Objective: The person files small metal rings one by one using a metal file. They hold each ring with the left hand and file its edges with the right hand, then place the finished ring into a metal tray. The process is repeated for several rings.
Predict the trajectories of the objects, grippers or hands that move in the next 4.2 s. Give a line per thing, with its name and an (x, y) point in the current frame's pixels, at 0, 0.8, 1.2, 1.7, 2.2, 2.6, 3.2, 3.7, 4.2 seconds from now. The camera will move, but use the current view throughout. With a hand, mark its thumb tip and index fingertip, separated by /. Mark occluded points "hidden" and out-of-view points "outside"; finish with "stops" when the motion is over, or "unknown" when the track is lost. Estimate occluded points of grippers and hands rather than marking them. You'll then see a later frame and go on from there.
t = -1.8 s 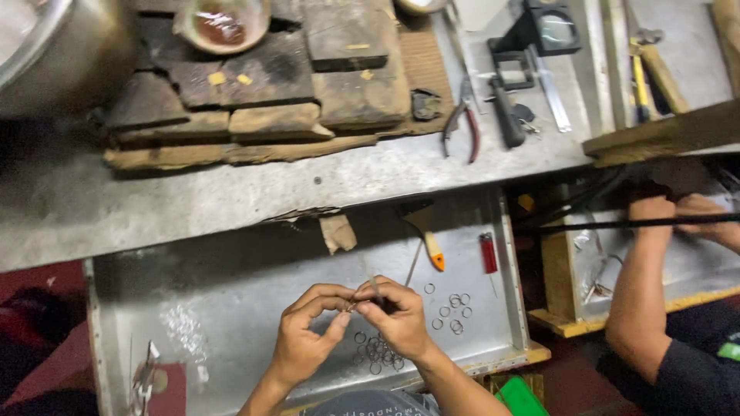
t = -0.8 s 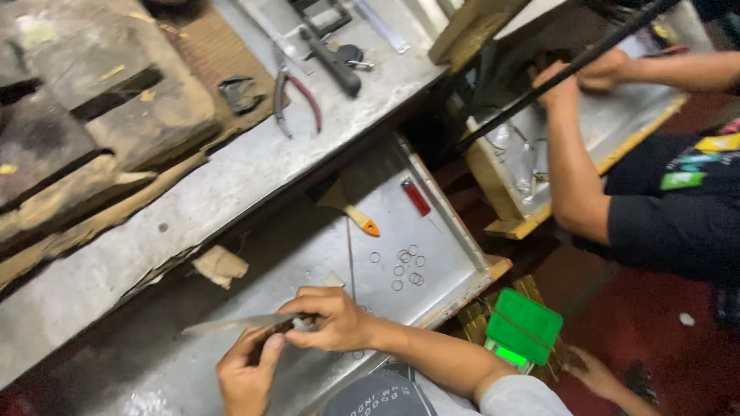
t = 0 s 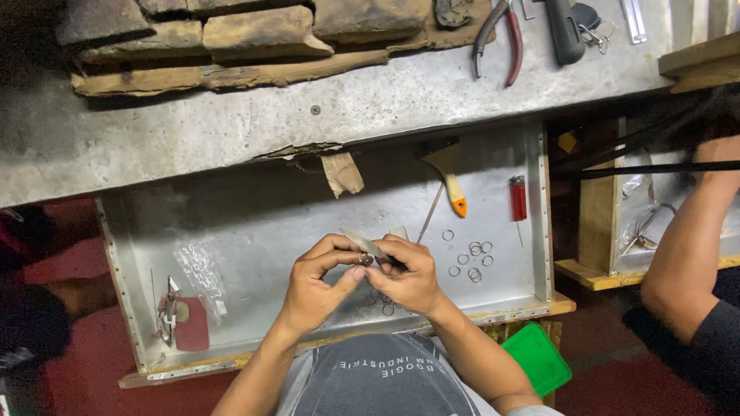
flat metal file: (370, 247) (381, 250) (380, 252) (380, 250) (381, 219) (392, 227) (368, 223) (411, 234) (390, 251)
small metal ring: (364, 260) (356, 259) (354, 258) (351, 257) (346, 257) (344, 254) (339, 254) (333, 264) (349, 268)
pair of small metal rings: (369, 260) (367, 259) (366, 259) (367, 259) (384, 239) (393, 238) (382, 237) (374, 232) (374, 232)
left hand: (364, 268)/(368, 260) (353, 265)/(350, 255) (353, 267)/(333, 244) (353, 264)/(343, 249) (348, 258)/(342, 246) (347, 260)/(340, 250) (330, 256)/(332, 250) (330, 258)/(340, 255) (341, 265)/(347, 254)
right hand: (362, 263)/(364, 250) (361, 265)/(362, 248) (361, 267)/(362, 249) (362, 264)/(363, 249) (376, 245)/(379, 230) (389, 245)/(393, 231) (386, 245)/(389, 228) (394, 254)/(385, 244) (349, 278)/(359, 256)

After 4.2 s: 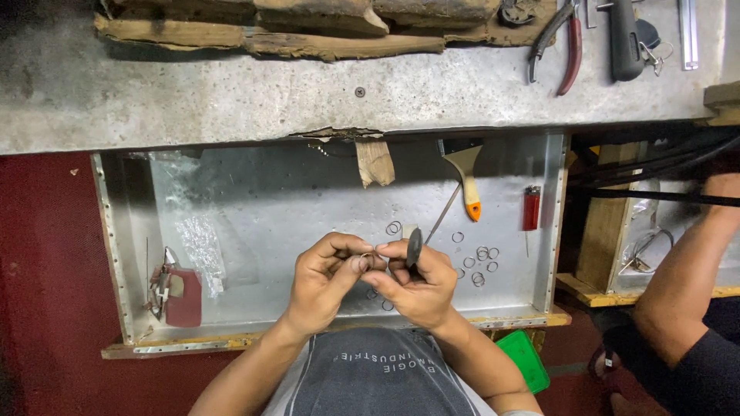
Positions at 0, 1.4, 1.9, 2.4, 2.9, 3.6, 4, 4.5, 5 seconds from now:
flat metal file: (414, 250) (414, 252) (418, 242) (416, 249) (419, 247) (436, 237) (437, 229) (421, 239) (423, 248)
left hand: (363, 258)/(369, 247) (376, 277)/(369, 254) (377, 276)/(369, 249) (375, 270)/(363, 265) (380, 273)/(368, 266) (346, 260)/(360, 276) (372, 272)/(378, 264) (373, 274)/(373, 268) (374, 275)/(373, 270)
right hand: (368, 272)/(381, 251) (377, 272)/(381, 251) (378, 270)/(381, 248) (381, 267)/(377, 261) (384, 268)/(382, 268) (392, 265)/(388, 263) (393, 258)/(390, 254) (382, 263)/(380, 253) (379, 266)/(379, 254)

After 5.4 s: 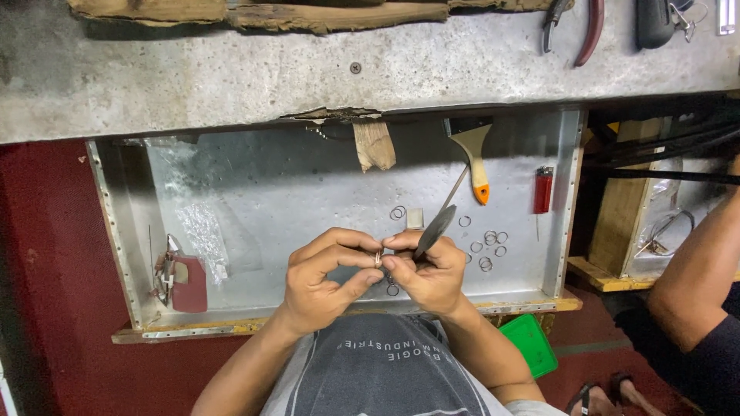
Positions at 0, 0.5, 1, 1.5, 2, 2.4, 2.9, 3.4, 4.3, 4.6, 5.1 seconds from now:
flat metal file: (434, 233) (440, 235) (453, 241) (434, 245) (427, 251) (433, 250) (431, 248) (428, 250) (434, 252) (450, 246) (442, 244)
right hand: (383, 254)/(386, 241) (387, 257)/(391, 241) (389, 262)/(395, 247) (385, 262)/(385, 251) (386, 261)/(383, 256) (389, 261)/(386, 257) (388, 261)/(385, 256) (385, 261)/(383, 257) (387, 263)/(385, 259) stops

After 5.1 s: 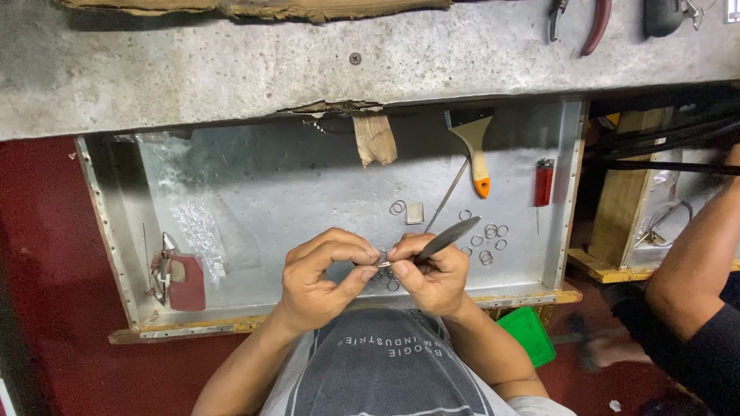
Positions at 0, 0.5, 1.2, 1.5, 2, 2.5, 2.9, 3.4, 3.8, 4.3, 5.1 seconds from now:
flat metal file: (445, 239) (447, 240) (447, 239) (441, 234) (444, 241) (444, 255) (444, 258) (482, 312) (454, 305) (458, 288) (483, 271)
small metal ring: (383, 263) (382, 262) (381, 261) (380, 259) (381, 261) (380, 260) (380, 261) (387, 291) (389, 292) stops
left hand: (375, 263)/(375, 255) (375, 263)/(375, 256) (376, 262)/(374, 254) (375, 271)/(369, 254) (370, 262)/(373, 253) (369, 261)/(371, 254) (369, 261)/(372, 256) (379, 286)/(378, 285) (375, 291)/(373, 288) (377, 287)/(377, 270) (379, 287)/(377, 278)
right hand: (395, 259)/(391, 255) (396, 260)/(392, 256) (394, 259)/(391, 255) (392, 259)/(390, 254) (391, 260)/(389, 256) (387, 264)/(386, 259) (387, 263)/(386, 260) (396, 291)/(393, 287) (396, 298)/(388, 287) (389, 310)/(389, 275) (398, 301)/(401, 273)

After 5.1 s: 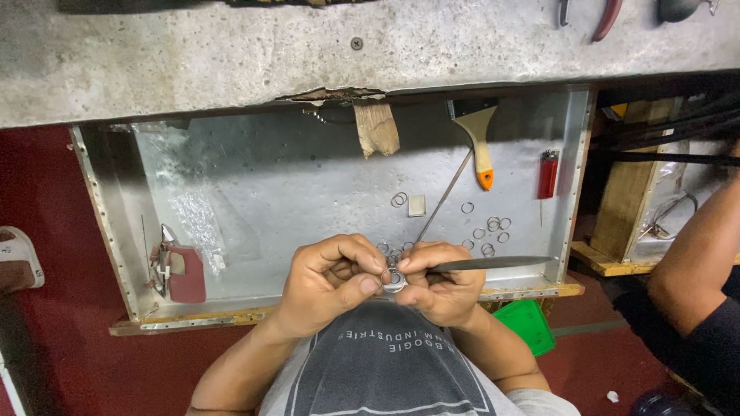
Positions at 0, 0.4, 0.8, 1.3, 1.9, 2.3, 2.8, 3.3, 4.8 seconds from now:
flat metal file: (486, 263) (488, 262) (497, 267) (501, 295) (495, 284) (493, 283) (482, 269) (477, 262) (474, 241)
small metal ring: (393, 281) (393, 280) (395, 281) (395, 288) (397, 289) (397, 290) (396, 285) (396, 282) (390, 266)
left hand: (379, 279)/(377, 270) (380, 280)/(379, 270) (384, 282)/(383, 275) (383, 284)/(381, 280) (382, 295)/(379, 283) (382, 286)/(380, 286) (382, 286)/(378, 281) (382, 283)/(378, 277) (382, 273)/(383, 252)
right hand: (398, 293)/(402, 266) (397, 296)/(402, 268) (407, 294)/(408, 269) (406, 286)/(405, 278) (408, 283)/(407, 273) (404, 284)/(405, 274) (406, 279)/(406, 271) (406, 277)/(405, 267) (401, 268)/(403, 252)

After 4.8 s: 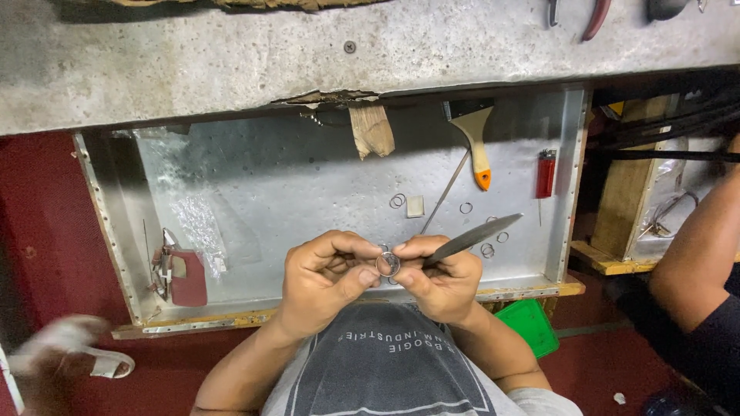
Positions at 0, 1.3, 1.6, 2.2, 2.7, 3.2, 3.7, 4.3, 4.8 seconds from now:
flat metal file: (471, 239) (470, 274) (469, 276) (479, 281) (471, 305) (464, 276) (467, 305) (460, 297) (433, 258)
small metal ring: (387, 265) (401, 276) (400, 277) (393, 271) (392, 272) (397, 270) (390, 273) (385, 268) (379, 269)
left hand: (379, 272)/(380, 251) (392, 287)/(390, 273) (393, 289)/(393, 275) (389, 273)/(387, 275) (386, 268)/(381, 270) (384, 272)/(393, 268) (390, 271)/(392, 259) (384, 260)/(386, 253) (372, 262)/(361, 239)
right hand: (398, 267)/(400, 251) (398, 273)/(397, 265) (399, 272)/(397, 265) (402, 273)/(404, 265) (401, 272)/(399, 264) (395, 277)/(394, 270) (397, 277)/(397, 270) (388, 284)/(392, 274) (379, 284)/(384, 257)

